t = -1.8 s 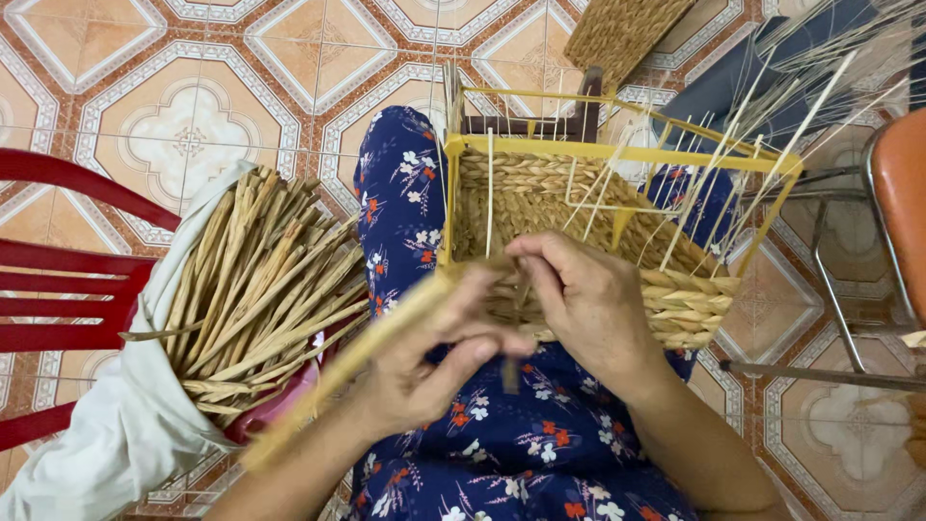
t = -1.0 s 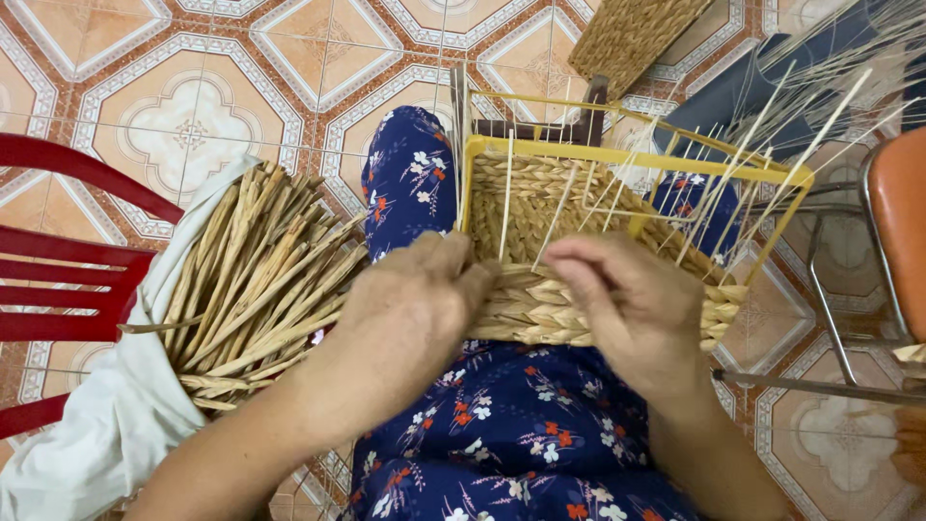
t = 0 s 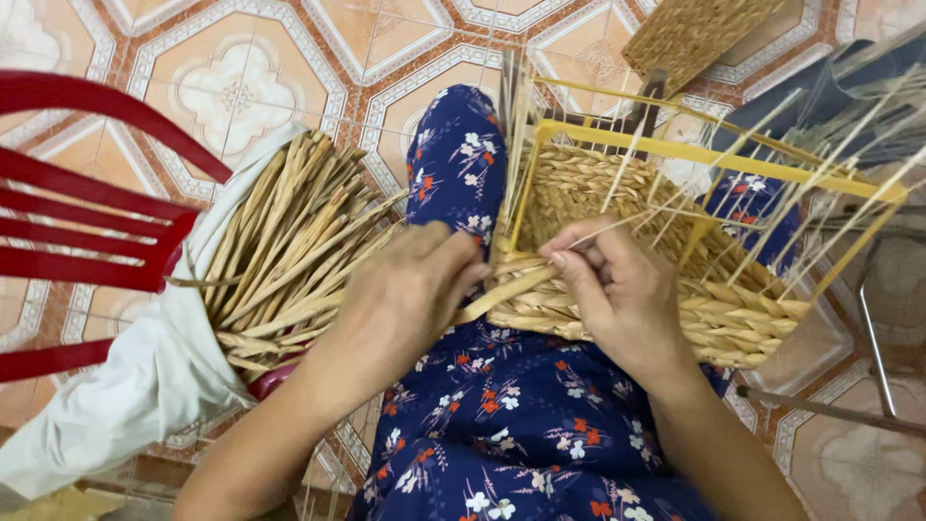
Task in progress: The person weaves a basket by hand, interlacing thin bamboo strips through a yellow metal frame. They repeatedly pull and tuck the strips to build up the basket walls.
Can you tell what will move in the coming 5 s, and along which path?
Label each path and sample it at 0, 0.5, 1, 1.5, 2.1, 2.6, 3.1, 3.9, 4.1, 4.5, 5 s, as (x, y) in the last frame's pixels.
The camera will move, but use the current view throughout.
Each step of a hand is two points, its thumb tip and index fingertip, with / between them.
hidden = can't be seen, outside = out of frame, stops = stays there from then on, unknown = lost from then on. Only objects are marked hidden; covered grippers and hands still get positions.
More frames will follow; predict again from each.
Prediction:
woven basket with yellow metal frame: (677, 243) (601, 217) (646, 240) (694, 247) (652, 228) (674, 241) (677, 249) (677, 252) (676, 247) (672, 246) (681, 240)
long golden dried weaving strand: (499, 295) (423, 318) (449, 320) (464, 313) (447, 310) (447, 310) (340, 306) (331, 307) (321, 315) (472, 257) (401, 166)
pale dried weaving strand: hidden hidden hidden hidden (371, 180) (428, 217) (507, 294) (537, 298) (282, 355) (399, 329) (499, 279)
left hand: (498, 271)/(481, 259) (498, 330)/(489, 314) (464, 314)/(462, 300) (316, 283)/(328, 269) (360, 188)/(357, 183) (426, 245)/(447, 207) (519, 281)/(527, 261) (541, 284)/(537, 261) (507, 353)/(538, 253) (449, 260)/(461, 241) (497, 228)/(510, 194)
right hand: (558, 250)/(560, 237) (486, 253)/(496, 251) (528, 268)/(540, 266) (599, 264)/(594, 226) (613, 270)/(606, 246) (599, 264)/(593, 231) (568, 284)/(576, 276) (561, 277)/(567, 271) (557, 237)/(567, 231) (510, 288)/(516, 250) (545, 237)/(561, 217)

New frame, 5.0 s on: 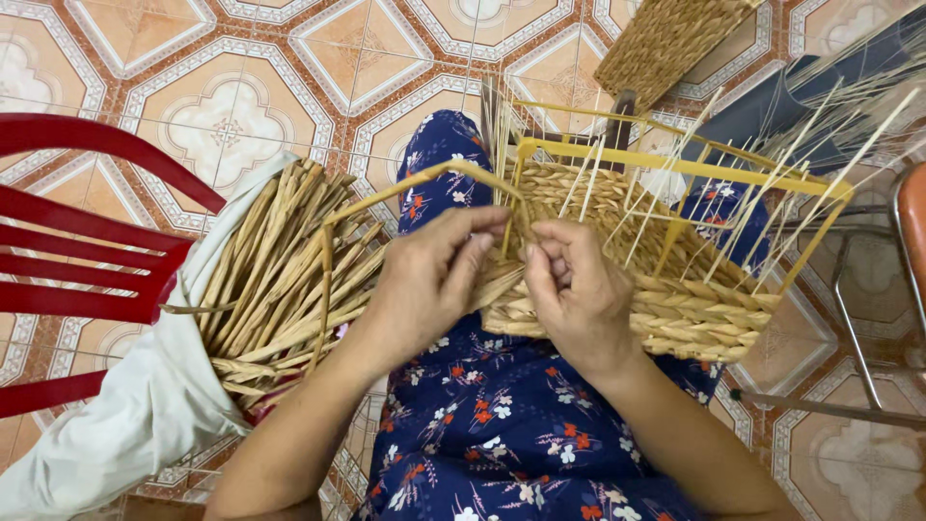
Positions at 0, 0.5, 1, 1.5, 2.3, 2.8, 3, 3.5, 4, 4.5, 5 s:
woven basket with yellow metal frame: (651, 239) (643, 240) (642, 242) (640, 241) (654, 252) (721, 224) (684, 230) (589, 217) (584, 207) (564, 210) (580, 209)
long golden dried weaving strand: (398, 188) (489, 195) (466, 176) (362, 217) (325, 235) (560, 271) (608, 326) (553, 381) (603, 369) (609, 381) (609, 402)
pale dried weaving strand: (492, 289) (442, 338) (436, 331) (429, 336) (507, 281) (560, 244) (621, 273) (537, 319) (626, 293) (588, 156) (648, 219)
left hand: (488, 237)/(497, 206) (471, 212)/(485, 213) (392, 207)/(407, 198) (390, 271)/(381, 237) (493, 265)/(482, 262) (467, 171)/(466, 157) (466, 148)/(440, 125) (445, 185)/(448, 170) (615, 290)/(619, 274) (730, 295)/(714, 283) (727, 304)/(763, 278)
right hand: (532, 245)/(544, 225) (508, 248)/(503, 232) (630, 249)/(630, 231) (539, 268)/(535, 246) (493, 275)/(509, 253) (754, 242)/(761, 255) (880, 286)/(913, 311) (741, 292)/(737, 275) (736, 274)/(744, 255) (726, 267)/(728, 261) (719, 277)/(713, 263)

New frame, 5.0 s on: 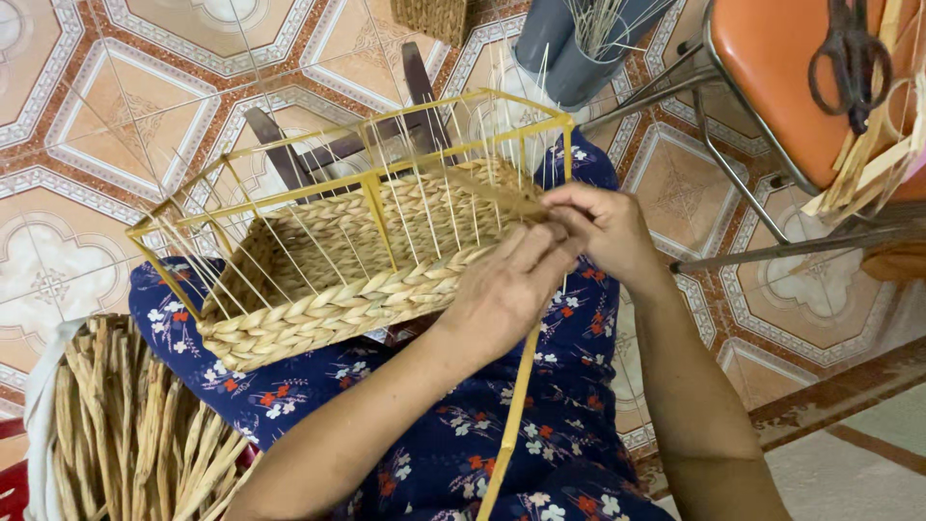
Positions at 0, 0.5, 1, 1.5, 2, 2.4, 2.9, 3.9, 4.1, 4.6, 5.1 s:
long golden dried weaving strand: (519, 391) (514, 387) (442, 310) (548, 169) (313, 357) (188, 378) (293, 402) (333, 181) (390, 160) (283, 280) (251, 291)
pale dried weaving strand: (470, 182) (353, 341) (265, 386) (329, 403) (332, 295) (335, 202) (348, 217) (216, 378) (285, 365) (451, 283) (261, 371)
left hand: (554, 270)/(571, 230) (541, 289)/(519, 223) (493, 211)/(515, 203) (492, 269)/(498, 223) (478, 281)/(493, 225) (492, 246)/(470, 230) (489, 259)/(491, 233) (483, 232)/(476, 211) (495, 229)/(488, 231) (409, 280)/(400, 250) (420, 260)/(419, 231)
right hand: (562, 211)/(549, 201) (554, 199)/(549, 182) (534, 210)/(534, 199) (526, 219)/(516, 214) (547, 199)/(540, 191) (511, 218)/(509, 207) (520, 220)/(512, 219) (503, 219)/(499, 212) (508, 211)/(502, 207) (487, 221)/(484, 214) (462, 247)/(456, 225)

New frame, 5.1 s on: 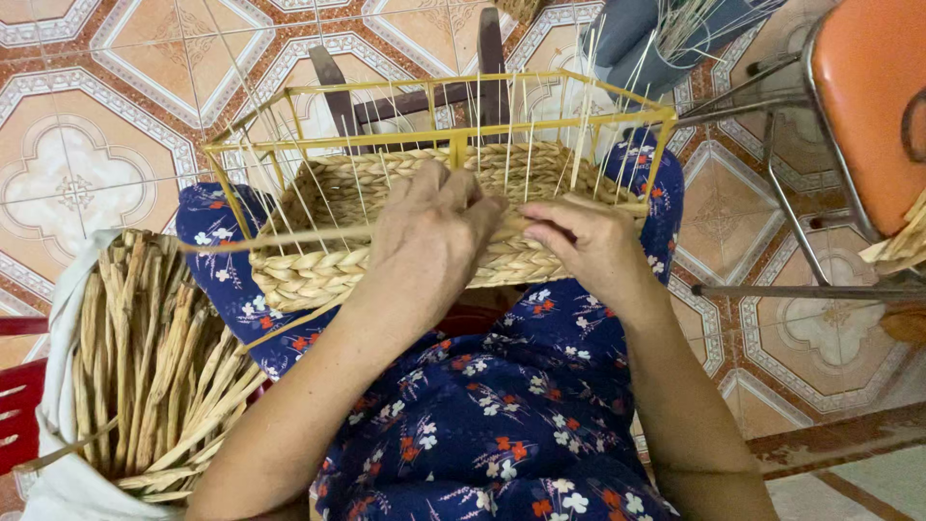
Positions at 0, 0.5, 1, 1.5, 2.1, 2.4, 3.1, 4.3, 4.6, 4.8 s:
long golden dried weaving strand: (311, 236) (403, 242) (500, 249) (281, 329) (387, 362) (285, 252) (288, 354) (283, 319) (357, 247) (471, 90)
pale dried weaving strand: (304, 318) (561, 92) (294, 314) (254, 325) (314, 388) (466, 272) (401, 147) (422, 235) (426, 256) (395, 284)
left hand: (494, 236)/(497, 206) (554, 223)/(546, 211) (484, 291)/(475, 222) (464, 241)/(457, 217) (511, 261)/(518, 248) (423, 252)/(426, 235) (490, 260)/(466, 244) (444, 265)/(445, 246) (480, 345)/(457, 324) (451, 230)/(449, 202)
right hand: (527, 230)/(525, 207) (550, 205)/(540, 195) (528, 206)/(524, 199) (513, 217)/(508, 203) (513, 222)/(508, 216) (514, 214)/(511, 208) (494, 217)/(491, 208) (477, 244)/(470, 216) (474, 222)/(477, 210) (484, 216)/(493, 197)

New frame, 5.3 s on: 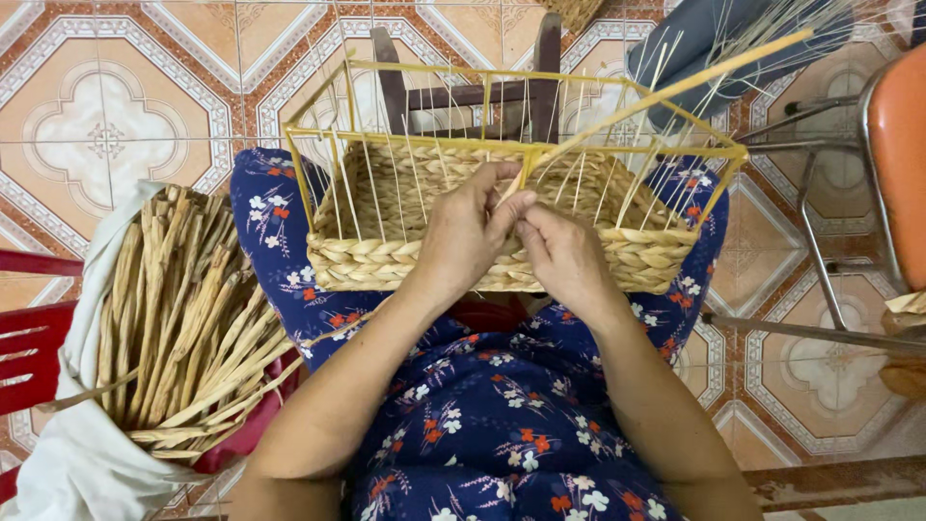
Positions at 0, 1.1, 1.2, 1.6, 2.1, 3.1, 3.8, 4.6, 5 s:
long golden dried weaving strand: (651, 98) (363, 256) (363, 256) (363, 256) (363, 256) (283, 332) hidden hidden (465, 229)
pale dried weaving strand: (347, 327) (432, 279) (432, 279) (432, 279) (432, 279) hidden hidden hidden hidden
wide flat dried weaving strand: hidden hidden hidden (214, 296) (3, 389) (332, 319) (315, 330) (331, 307) (248, 357)
left hand: (526, 196)/(514, 166) (235, 307)/(233, 301) (284, 315)/(275, 297) (250, 293)/(238, 294) outside (499, 254)/(496, 238) (509, 226)/(500, 220) (516, 283)/(515, 225) (453, 246)/(453, 231)
right hand: (521, 224)/(519, 218) (607, 222)/(605, 212) (606, 223)/(602, 217) (603, 227)/(597, 216) (592, 236)/(582, 224) (508, 270)/(515, 261) (536, 223)/(541, 212) (548, 220)/(549, 210) (514, 252)/(514, 215)

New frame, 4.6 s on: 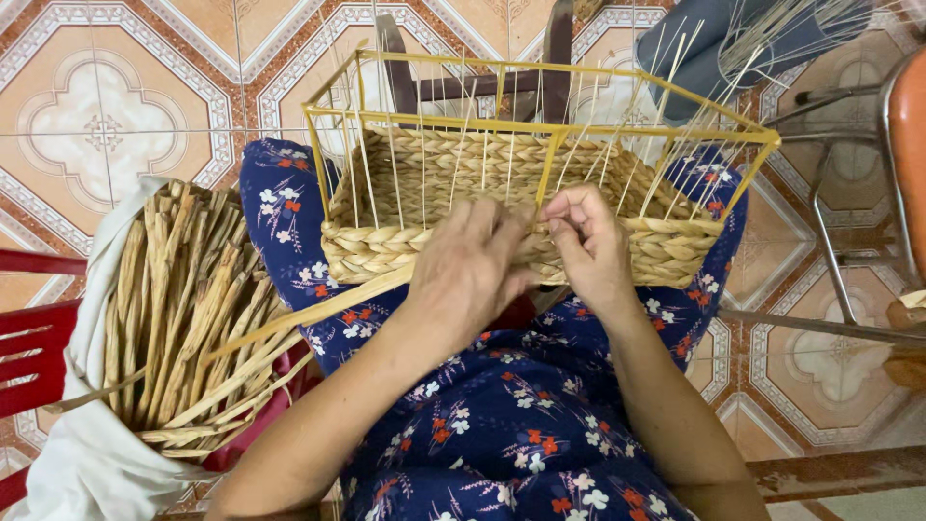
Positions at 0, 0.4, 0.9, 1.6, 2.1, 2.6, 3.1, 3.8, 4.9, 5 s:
long golden dried weaving strand: hidden (467, 224) (474, 141) (355, 227) (341, 233) (297, 290) (336, 362) (476, 263) (444, 136) (339, 200)
wide flat dried weaving strand: (333, 305) (249, 358) (294, 345) (295, 361) (331, 248) (362, 151) (398, 354) (291, 234) (258, 343) hidden
left hand: (520, 279)/(519, 221) (456, 243)/(456, 227) (504, 198)/(503, 207) (474, 260)/(472, 235) (465, 250)/(468, 219) (480, 197)/(482, 204) (480, 281)/(482, 259) (449, 252)/(426, 221) (479, 239)/(473, 230) (470, 257)/(468, 237)
right hand: (551, 214)/(553, 204) (519, 248)/(518, 210) (538, 222)/(534, 206) (517, 211)/(519, 207) (489, 253)/(485, 209) (507, 216)/(510, 203) (495, 213)/(482, 201) (495, 213)/(499, 205) (492, 212)/(480, 199) (480, 222)/(465, 205)

